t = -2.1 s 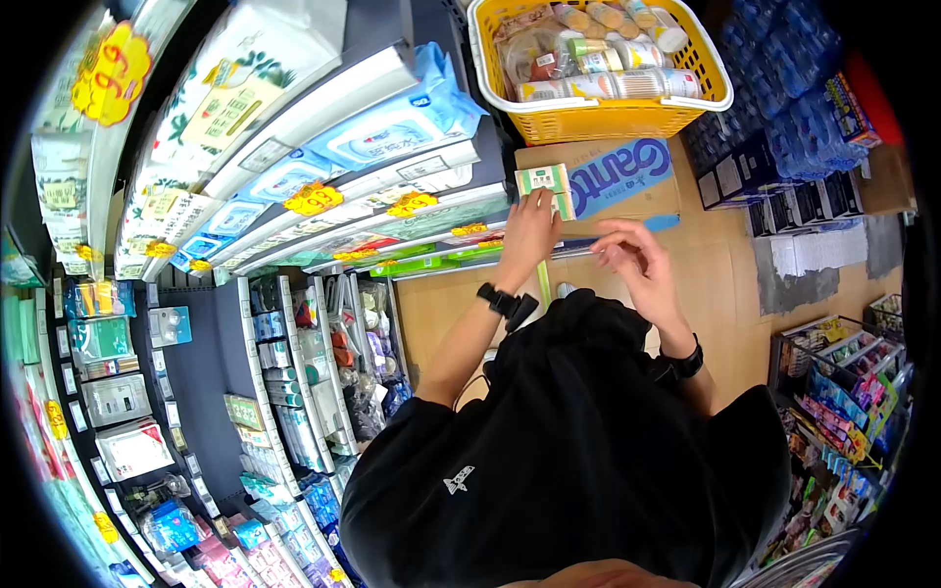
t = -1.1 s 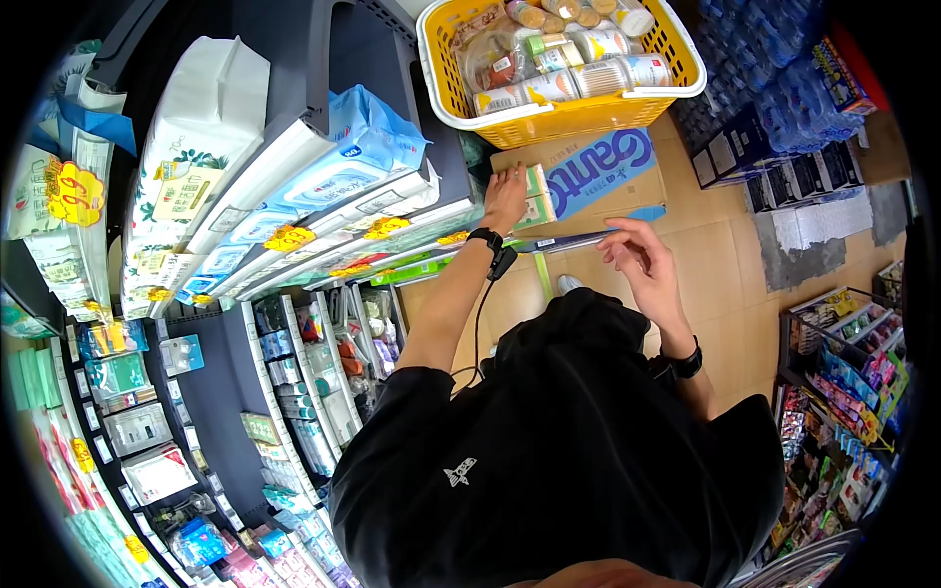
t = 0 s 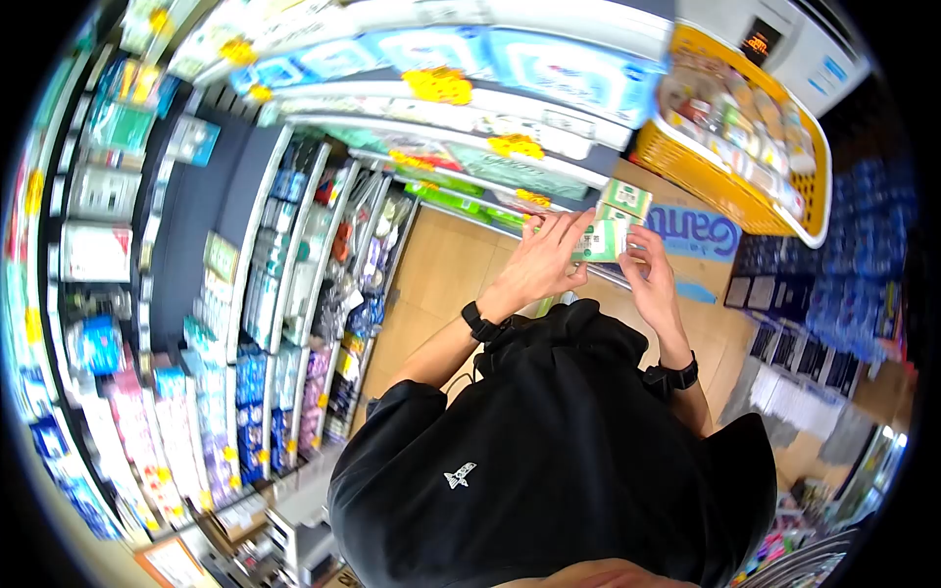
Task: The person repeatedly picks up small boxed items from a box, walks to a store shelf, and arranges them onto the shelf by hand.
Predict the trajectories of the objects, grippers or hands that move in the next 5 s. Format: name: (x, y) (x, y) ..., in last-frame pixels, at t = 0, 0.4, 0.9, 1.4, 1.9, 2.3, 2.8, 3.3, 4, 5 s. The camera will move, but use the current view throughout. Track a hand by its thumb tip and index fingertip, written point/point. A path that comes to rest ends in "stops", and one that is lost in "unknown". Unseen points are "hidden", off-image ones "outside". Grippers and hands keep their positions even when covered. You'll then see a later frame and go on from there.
green and white toothpick pack: (600, 241) (481, 257) (323, 310) (268, 328) (251, 308) (227, 279) (209, 253) (208, 245) stops
left hand: (582, 268)/(591, 211) (473, 294)/(445, 239) (327, 343)/(279, 322) (271, 356)/(240, 343) (252, 330)/(232, 322) (224, 298)/(208, 294) (208, 268)/(197, 265) (210, 255)/(204, 255) (211, 260)/(205, 257) (200, 320)/(193, 315)
right hand: (620, 258)/(630, 229) (506, 249)/(505, 244) (339, 288)/(339, 285) (276, 309)/(276, 298) (262, 295)/(255, 284) (238, 266)/(233, 258) (215, 243)/(214, 237) (207, 241)/(208, 235) (209, 239)/(211, 234) (201, 263)/(201, 252)

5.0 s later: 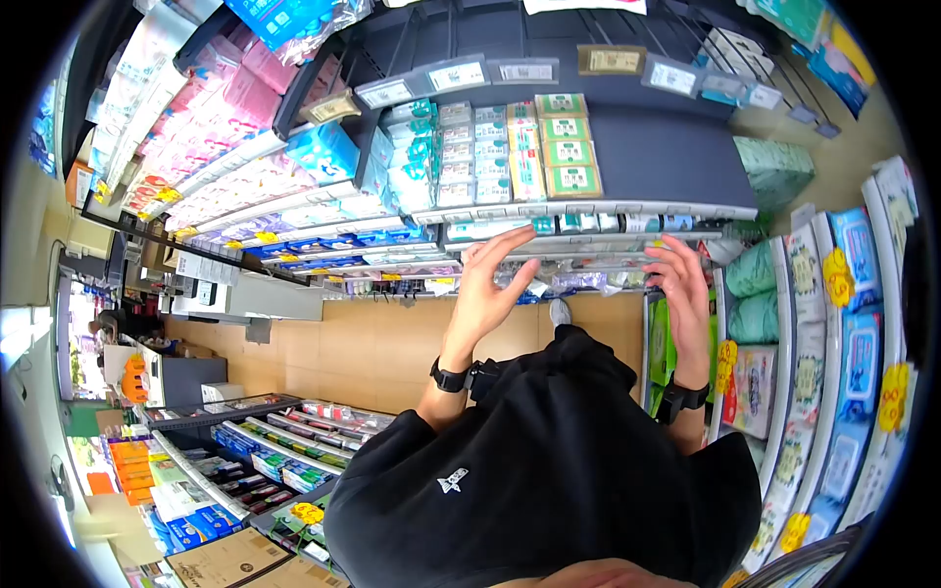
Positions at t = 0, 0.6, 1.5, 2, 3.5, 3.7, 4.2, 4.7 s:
green and white toothpick pack: hidden hidden (696, 552) (696, 552) (686, 577) outside outside outside
left hand: (535, 266)/(533, 236) (532, 408)/(531, 383) (685, 563)/(710, 553) outside (674, 575)/(700, 574) outside outside outside
right hand: (667, 276)/(666, 237) (657, 469)/(677, 417) outside/(705, 585) outside outside outside outside outside

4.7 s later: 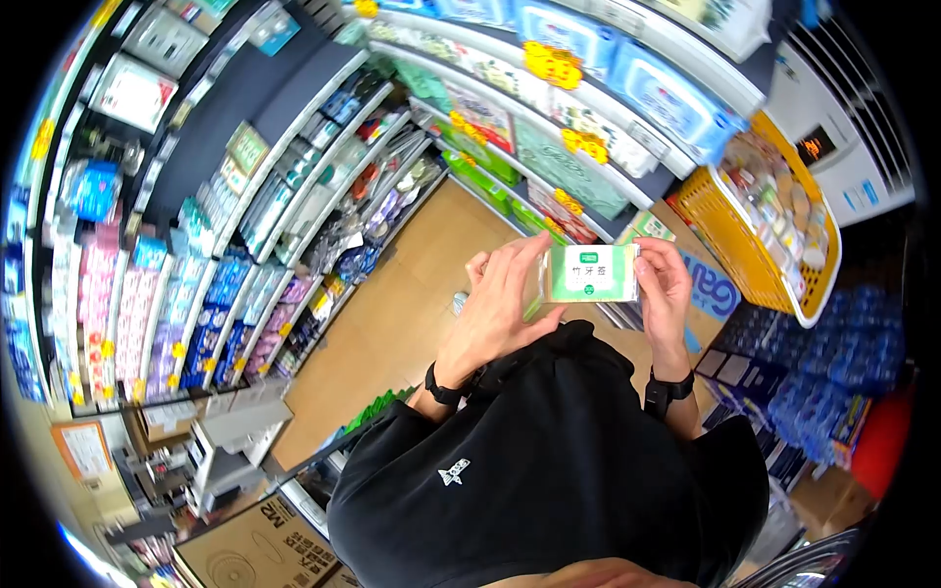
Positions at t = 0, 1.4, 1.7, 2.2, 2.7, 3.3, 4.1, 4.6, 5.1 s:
green and white toothpick pack: (591, 273) (278, 223) (275, 212) (252, 164) stops
left hand: (557, 311)/(543, 235) (264, 248)/(233, 225) (259, 231)/(229, 214) (244, 182)/(225, 167) (246, 165)/(235, 158) (245, 163)/(232, 161) (251, 164)/(241, 162) (233, 172)/(217, 175) (217, 186)/(204, 184)
right hand: (637, 262)/(635, 241) (300, 206)/(299, 193) (296, 195)/(294, 184) (267, 153)/(264, 147) (262, 146)/(258, 141) (257, 145)/(254, 138) (251, 141)/(249, 133) (237, 144)/(232, 138) (246, 143)/(240, 138)

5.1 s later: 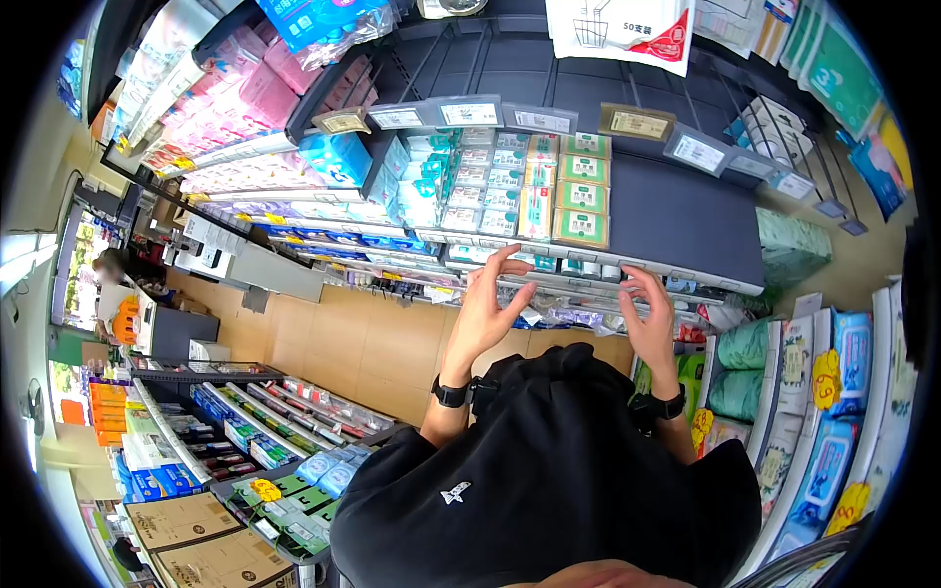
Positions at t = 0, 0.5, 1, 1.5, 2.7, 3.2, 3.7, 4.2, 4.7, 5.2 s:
left hand: (532, 289)/(518, 245) (491, 375)/(484, 337) (519, 477)/(526, 453) (585, 569)/(607, 555) outside outside outside outside outside outside
right hand: (623, 294)/(625, 269) (603, 413)/(614, 387) (588, 519)/(607, 505) (604, 586)/(626, 581) outside outside outside outside outside outside

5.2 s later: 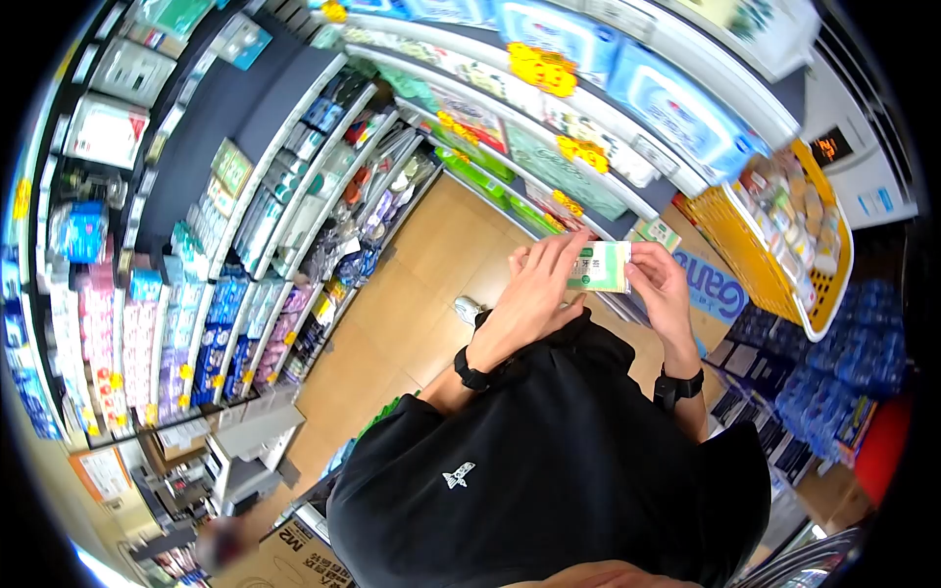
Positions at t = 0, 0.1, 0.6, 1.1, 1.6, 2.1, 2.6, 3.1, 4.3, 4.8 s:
green and white toothpick pack: (598, 266) (570, 256) (377, 250) (266, 264) (246, 236) (231, 189) (235, 173) stops
left hand: (580, 302)/(588, 233) (550, 292)/(542, 224) (369, 288)/(315, 250) (265, 292)/(229, 274) (241, 259)/(219, 247) (225, 204)/(211, 198) (229, 184)/(218, 181) (228, 178)/(219, 175) (211, 184)/(206, 183) (207, 211)/(203, 208)
right hand: (624, 268)/(626, 252) (604, 253)/(603, 238) (401, 225)/(397, 211) (275, 244)/(273, 228) (258, 225)/(253, 214) (245, 180)/(239, 173) (245, 161)/(242, 158) (241, 156)/(238, 153) (225, 167)/(220, 163) (223, 189)/(219, 181)

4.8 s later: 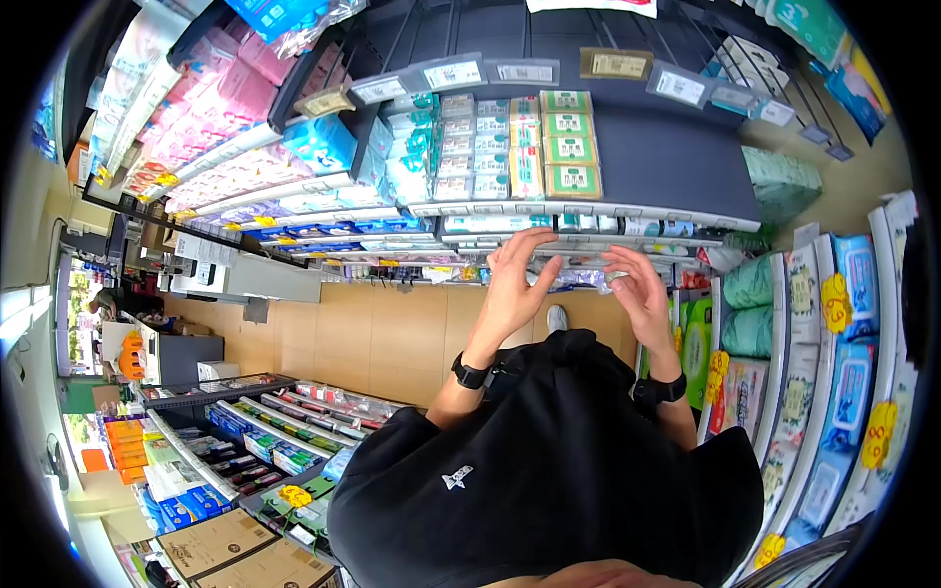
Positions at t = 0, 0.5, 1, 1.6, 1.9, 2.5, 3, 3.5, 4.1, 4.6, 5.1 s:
green and white toothpick pack: hidden hidden (672, 555) (672, 555) (672, 555) (672, 555) (671, 557) (669, 559) outside outside (644, 564)
left hand: (558, 262)/(553, 240) (541, 376)/(544, 364) (603, 487)/(612, 474) (655, 570)/(666, 563) outside (661, 585)/(679, 582) (662, 559)/(684, 561) (662, 560)/(679, 563) outside outside (619, 581)/(643, 568)
right hand: (612, 284)/(612, 248) (605, 425)/(617, 392) (624, 525)/(647, 503) (644, 584)/(667, 576) outside outside outside outside outside outside (653, 580)/(666, 567)

